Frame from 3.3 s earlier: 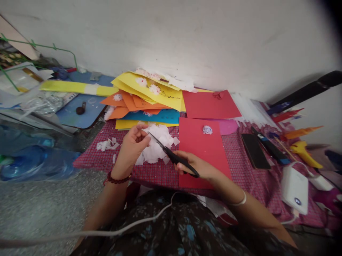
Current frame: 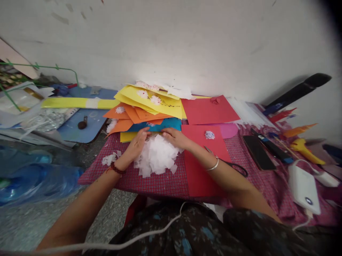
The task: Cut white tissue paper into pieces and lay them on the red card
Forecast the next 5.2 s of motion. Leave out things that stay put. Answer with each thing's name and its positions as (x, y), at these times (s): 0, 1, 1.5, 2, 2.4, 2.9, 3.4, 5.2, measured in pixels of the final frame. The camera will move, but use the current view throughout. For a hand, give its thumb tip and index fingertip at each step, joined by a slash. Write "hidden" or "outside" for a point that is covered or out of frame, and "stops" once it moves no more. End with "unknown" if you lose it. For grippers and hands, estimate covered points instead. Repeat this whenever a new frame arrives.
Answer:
left hand: (145, 132)/(149, 129) (146, 134)/(150, 137) (143, 175)/(147, 146) (152, 151)/(156, 143) (146, 162)/(155, 156) (153, 173)/(150, 151) (153, 153)/(149, 148) (211, 173)/(202, 182)
right hand: (161, 134)/(159, 133) (158, 140)/(155, 140) (171, 151)/(165, 133) (162, 154)/(158, 142) (166, 159)/(159, 154) (157, 157)/(155, 150) (162, 152)/(156, 142) unknown

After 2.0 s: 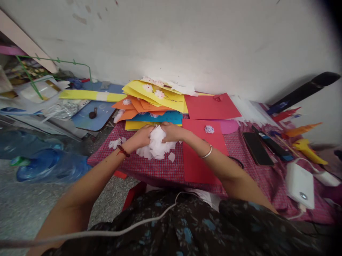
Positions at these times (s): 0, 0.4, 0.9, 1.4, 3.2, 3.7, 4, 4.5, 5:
left hand: (153, 140)/(158, 133) (147, 148)/(155, 144) (153, 159)/(152, 139) (154, 141)/(151, 137) (206, 160)/(197, 169) (203, 157)/(197, 165) (204, 157)/(199, 166) (206, 167)/(201, 173) (204, 171)/(201, 176)
right hand: (163, 143)/(159, 133) (166, 148)/(160, 142) (157, 144)/(156, 138) (162, 140)/(158, 131) unknown

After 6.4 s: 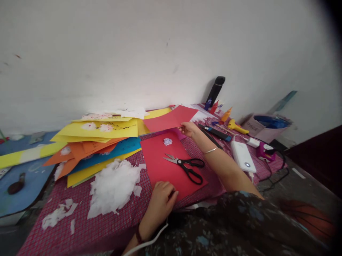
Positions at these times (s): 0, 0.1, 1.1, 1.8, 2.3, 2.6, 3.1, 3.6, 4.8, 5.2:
rectangular red card: (171, 166) (171, 166) (171, 166) (171, 166) (171, 166) (171, 166) (172, 166) (175, 157) (176, 154) (176, 154)
white tissue sheet: (133, 113) (133, 113) (133, 113) (133, 113) (133, 113) (133, 113) (133, 113) (133, 113) (137, 113) (136, 105)
left hand: (176, 191)/(174, 197) (176, 191)/(174, 197) (175, 190)/(174, 197) (176, 190)/(175, 196) (176, 189)/(174, 196) (173, 189)/(173, 195) (164, 209)/(168, 192) (171, 194)/(170, 180) (144, 108)/(140, 111) unknown

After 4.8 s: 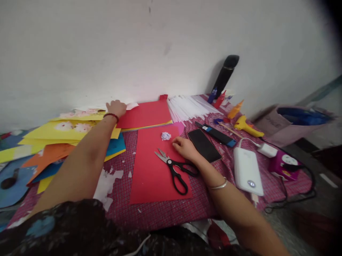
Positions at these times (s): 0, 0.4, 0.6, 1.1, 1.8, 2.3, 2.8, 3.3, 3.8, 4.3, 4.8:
white tissue sheet: (127, 107) (118, 99) (112, 93) (149, 149) (148, 170) (127, 212) outside (159, 243) (148, 229) (148, 230) outside
right hand: (174, 144)/(172, 144) (175, 139)/(172, 140) (169, 138)/(164, 139) (165, 135)/(148, 143) (142, 175)/(142, 168) (132, 246)/(134, 228) outside outside outside outside/(149, 251) outside

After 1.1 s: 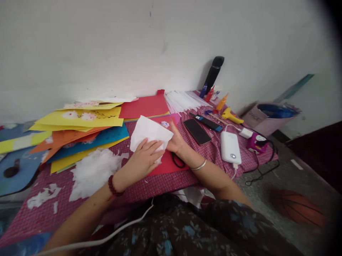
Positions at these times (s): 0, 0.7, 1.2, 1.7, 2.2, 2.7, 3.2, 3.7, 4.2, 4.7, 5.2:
white tissue sheet: (151, 136) (150, 152) (135, 185) (160, 219) (162, 208) (152, 199) (152, 202) (147, 223) (152, 214) (151, 200) (139, 200)
left hand: (159, 159)/(166, 152) (139, 152)/(137, 144) (116, 201)/(105, 189) (150, 237)/(152, 225) (152, 219)/(150, 237) (143, 218)/(140, 238) (144, 237)/(144, 223) (136, 223)/(136, 218) (150, 234)/(150, 213) (160, 235)/(152, 207) (149, 211)/(142, 197)
right hand: (166, 120)/(152, 127) (150, 146)/(150, 143) (149, 187)/(148, 179) (155, 236)/(154, 229) (160, 214)/(162, 224) (142, 219)/(150, 230) (159, 202)/(158, 204) (151, 236)/(153, 226) (154, 224)/(163, 223) (165, 202)/(169, 205) (162, 212)/(166, 219)

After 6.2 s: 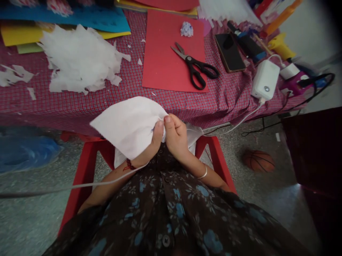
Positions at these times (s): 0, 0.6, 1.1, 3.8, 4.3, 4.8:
white tissue sheet: (131, 124) (135, 108) (139, 121) (146, 118) (145, 120) (145, 114)
left hand: (165, 126)/(159, 111) (159, 116)/(155, 113) (161, 133)/(159, 119) (135, 115)/(132, 109) (127, 117)/(130, 111) unknown
right hand: (166, 116)/(168, 132) (166, 114)/(167, 129) (171, 114)/(172, 129) (161, 121)/(159, 128) (156, 129)/(154, 123) (161, 122)/(158, 125)

